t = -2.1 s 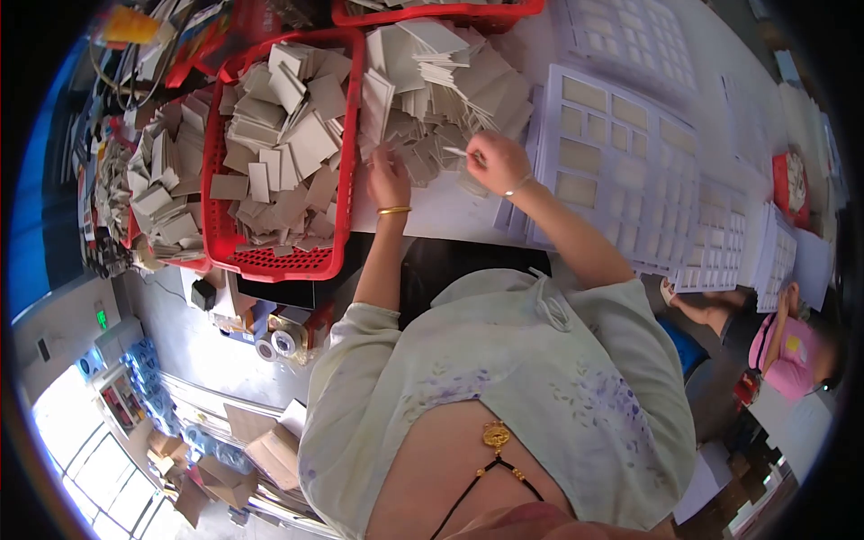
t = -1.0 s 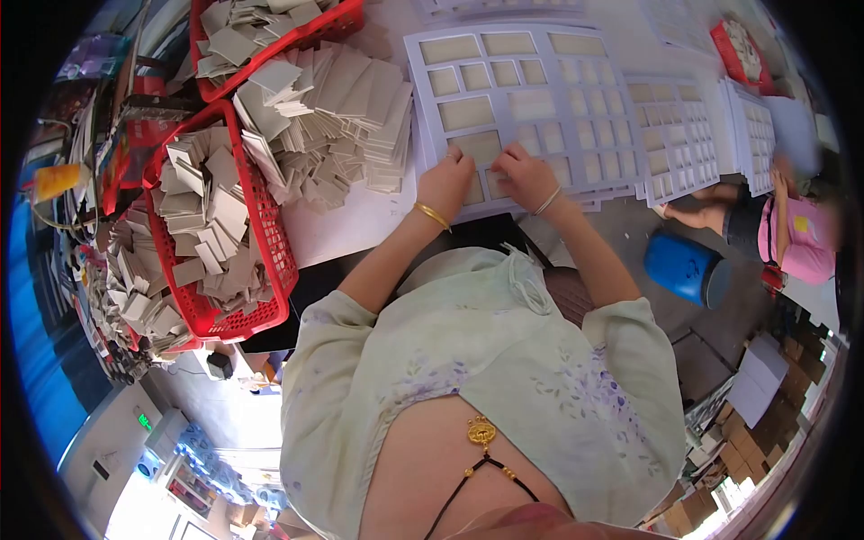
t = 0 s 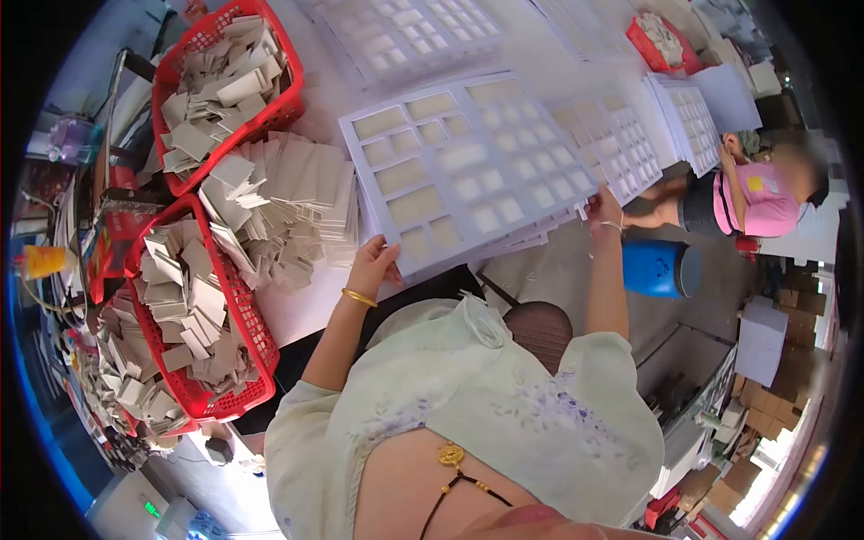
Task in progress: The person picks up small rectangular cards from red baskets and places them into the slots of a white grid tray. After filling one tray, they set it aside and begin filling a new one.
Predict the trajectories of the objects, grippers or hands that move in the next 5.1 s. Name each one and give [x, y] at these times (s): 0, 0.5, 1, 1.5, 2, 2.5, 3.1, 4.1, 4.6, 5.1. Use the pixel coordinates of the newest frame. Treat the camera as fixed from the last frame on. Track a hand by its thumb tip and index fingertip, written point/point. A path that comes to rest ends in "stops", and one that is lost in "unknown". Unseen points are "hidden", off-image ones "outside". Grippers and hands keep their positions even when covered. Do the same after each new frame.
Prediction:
white grid tray: [470, 165] [596, 127] [615, 123] [611, 114] [611, 114] [611, 114] [611, 114] [611, 114] [611, 114] hidden
rectangular grey card: hidden hidden hidden hidden [282, 62] [433, 96] [430, 105] stops
rectangular grey card: hidden hidden hidden hidden [240, 120] [327, 103] [383, 121] hidden hidden [380, 121]
long grey card: hidden hidden hidden hidden hidden hidden hidden hidden [219, 175] [388, 50]
left hand: [397, 244]/[399, 243] [418, 249]/[422, 240] [375, 232]/[373, 224] [209, 177]/[205, 175] [231, 118]/[218, 119] [305, 111]/[302, 102] [361, 123]/[361, 117] [341, 178]/[343, 162] [291, 224]/[290, 210] [341, 197]/[335, 180]
right hand: [595, 185]/[593, 183] [666, 184]/[659, 176] [581, 83]/[586, 78] [248, 105]/[268, 90] [287, 57]/[295, 56] [446, 82]/[440, 80] [441, 89]/[438, 88] [316, 129]/[317, 101] [237, 191]/[239, 156] [423, 63]/[408, 37]

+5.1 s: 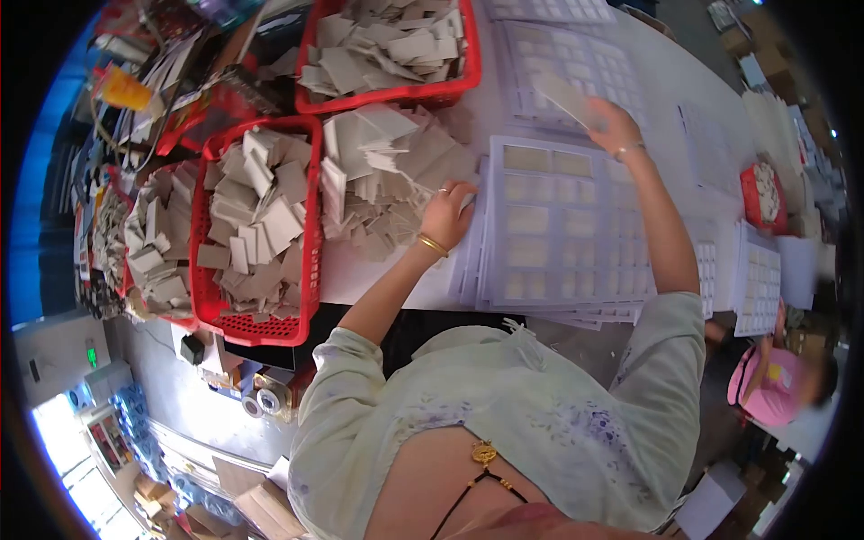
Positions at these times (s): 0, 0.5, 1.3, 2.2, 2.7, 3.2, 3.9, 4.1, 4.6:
long grey card: [564, 100] [624, 173] [617, 170] hidden hidden hidden [623, 174] stops
small grey card: hidden hidden hidden hidden [259, 282] [428, 230] [515, 183] stops
small grey card: hidden hidden hidden hidden [266, 273] [525, 175] [556, 186] [550, 186] [540, 186]
left hand: [469, 208]/[473, 192] [503, 222]/[503, 198] [487, 239]/[486, 216] [289, 318]/[278, 305] [268, 304]/[264, 291] [410, 234]/[414, 220] [508, 168]/[513, 165] [519, 169]/[522, 169] [516, 172]/[516, 172]
right hand: [591, 132]/[591, 102] [656, 182]/[645, 165] [638, 188]/[632, 174] [299, 302]/[297, 288] [274, 266]/[273, 260] [533, 180]/[535, 163] [567, 183]/[567, 171] [561, 180]/[559, 171] [546, 177]/[542, 174]

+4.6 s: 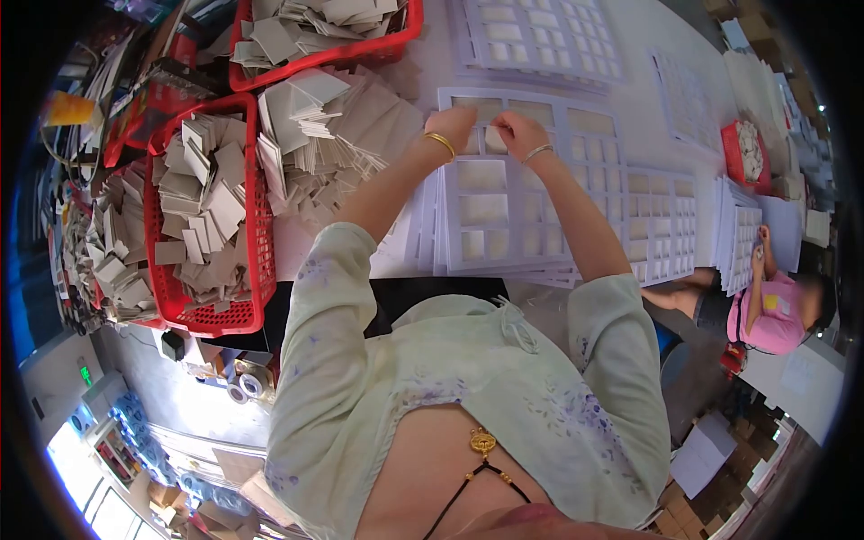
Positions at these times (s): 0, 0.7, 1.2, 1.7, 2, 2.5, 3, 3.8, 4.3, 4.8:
small grey card: hidden hidden hidden hidden [195, 278] [257, 204] [498, 168] [522, 141] stops
small grey card: hidden hidden hidden hidden [194, 255] [269, 183] [550, 140] [549, 142] [549, 143] hidden
left hand: [467, 124]/[468, 124] [279, 227]/[277, 221] [187, 275]/[179, 271] [184, 281]/[181, 280] [189, 283]/[186, 285] [265, 216]/[252, 200] [496, 152]/[493, 141] [519, 130]/[520, 127] [513, 165]/[525, 159] [384, 231]/[388, 225]
right hand: [501, 127]/[497, 125] [505, 142]/[492, 133] [240, 200]/[235, 201] [214, 246]/[213, 243] [202, 258]/[198, 248] [272, 171]/[279, 165] [560, 141]/[564, 140] [557, 136]/[554, 130] [558, 145]/[551, 142] [553, 150]/[551, 153]

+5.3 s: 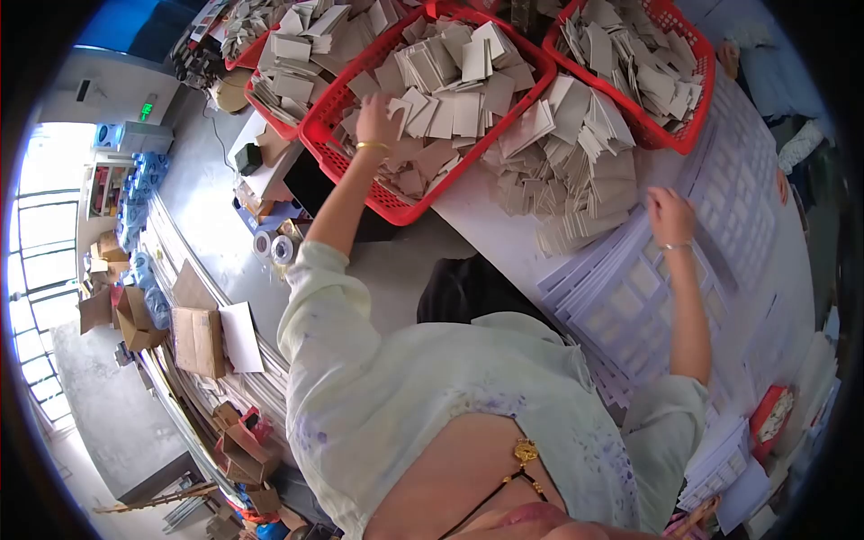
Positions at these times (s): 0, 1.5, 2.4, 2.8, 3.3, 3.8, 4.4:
large grey card: hidden [383, 115] [631, 274] [623, 298] stops
large grey card: hidden hidden [673, 297] [660, 294] [654, 286] [642, 278] [642, 279]
left hand: [407, 112]/[394, 99] [383, 109]/[381, 96] [634, 267]/[651, 250] [621, 291]/[624, 274] [623, 299]/[634, 286] [604, 303]/[618, 304] [513, 204]/[515, 181]
right hand: [652, 201]/[652, 192] [574, 224]/[572, 220] [683, 313]/[692, 296] [673, 307]/[678, 298] [666, 297]/[672, 288] [656, 288]/[661, 281] [582, 223]/[584, 214]

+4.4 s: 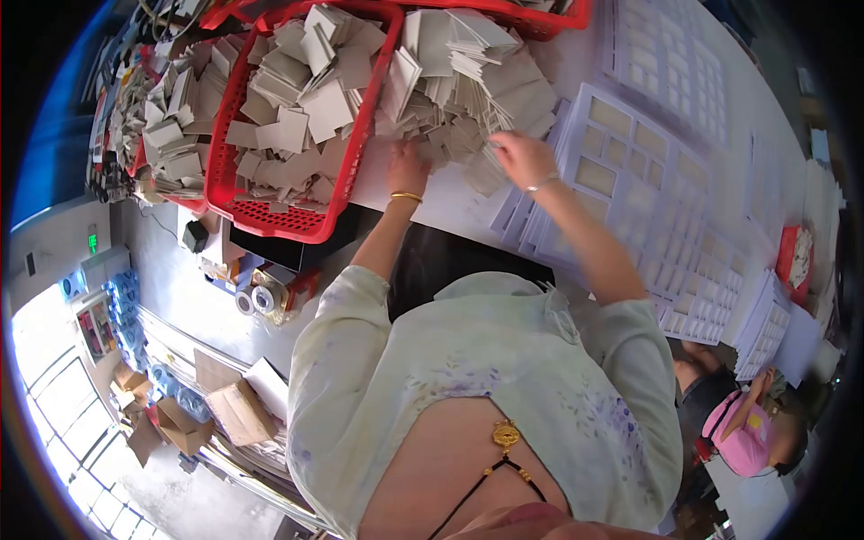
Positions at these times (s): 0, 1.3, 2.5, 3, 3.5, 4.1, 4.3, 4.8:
white grid tray: [635, 196] [635, 196] [633, 208] [630, 202] [646, 211] [741, 275] [736, 284] [733, 268]
left hand: [426, 162]/[417, 139] [569, 230]/[570, 227] [560, 240]/[579, 236] [549, 254]/[570, 208] [545, 259]/[569, 209] [546, 262]/[569, 202] stops
right hand: [498, 150]/[495, 140] [605, 246]/[603, 242] [672, 288]/[685, 282] [675, 289]/[682, 296] [707, 308]/[709, 303] [757, 377]/[756, 370] [762, 359]/[758, 374] [604, 69]/[613, 65]

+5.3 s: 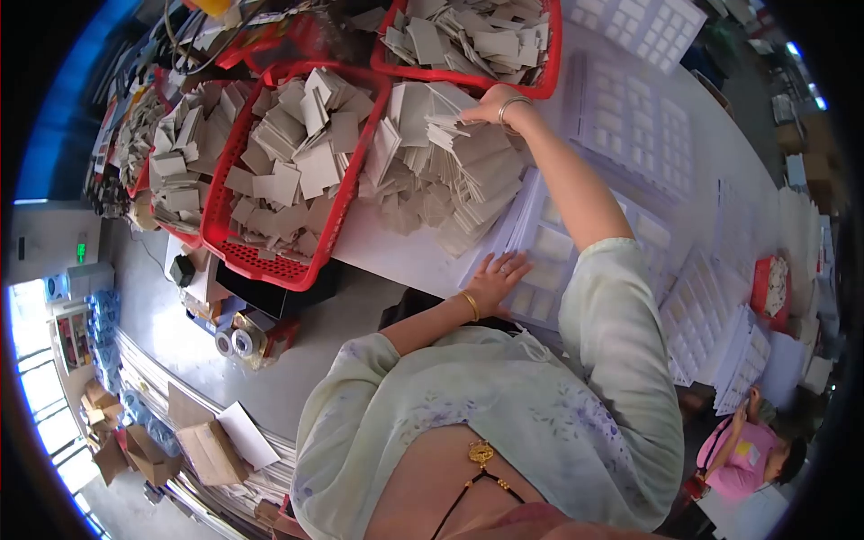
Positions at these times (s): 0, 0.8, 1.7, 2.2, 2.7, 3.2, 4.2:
long grey card: [456, 103] [664, 237] [650, 226] hidden hidden hidden hidden
rectangular grey card: hidden hidden hidden [498, 39] [505, 43] [556, 64] [646, 191]
left hand: [508, 317]/[528, 264] [508, 315]/[529, 260] [508, 312]/[526, 259] [458, 122]/[458, 118] [426, 42]/[423, 20] [428, 54]/[420, 31] [424, 31]/[435, 16]
right hand: [463, 120]/[482, 115] [680, 261]/[681, 238] [663, 237]/[663, 221] [494, 64]/[501, 57] [516, 42]/[519, 41] [579, 76]/[576, 71] [655, 206]/[663, 199]

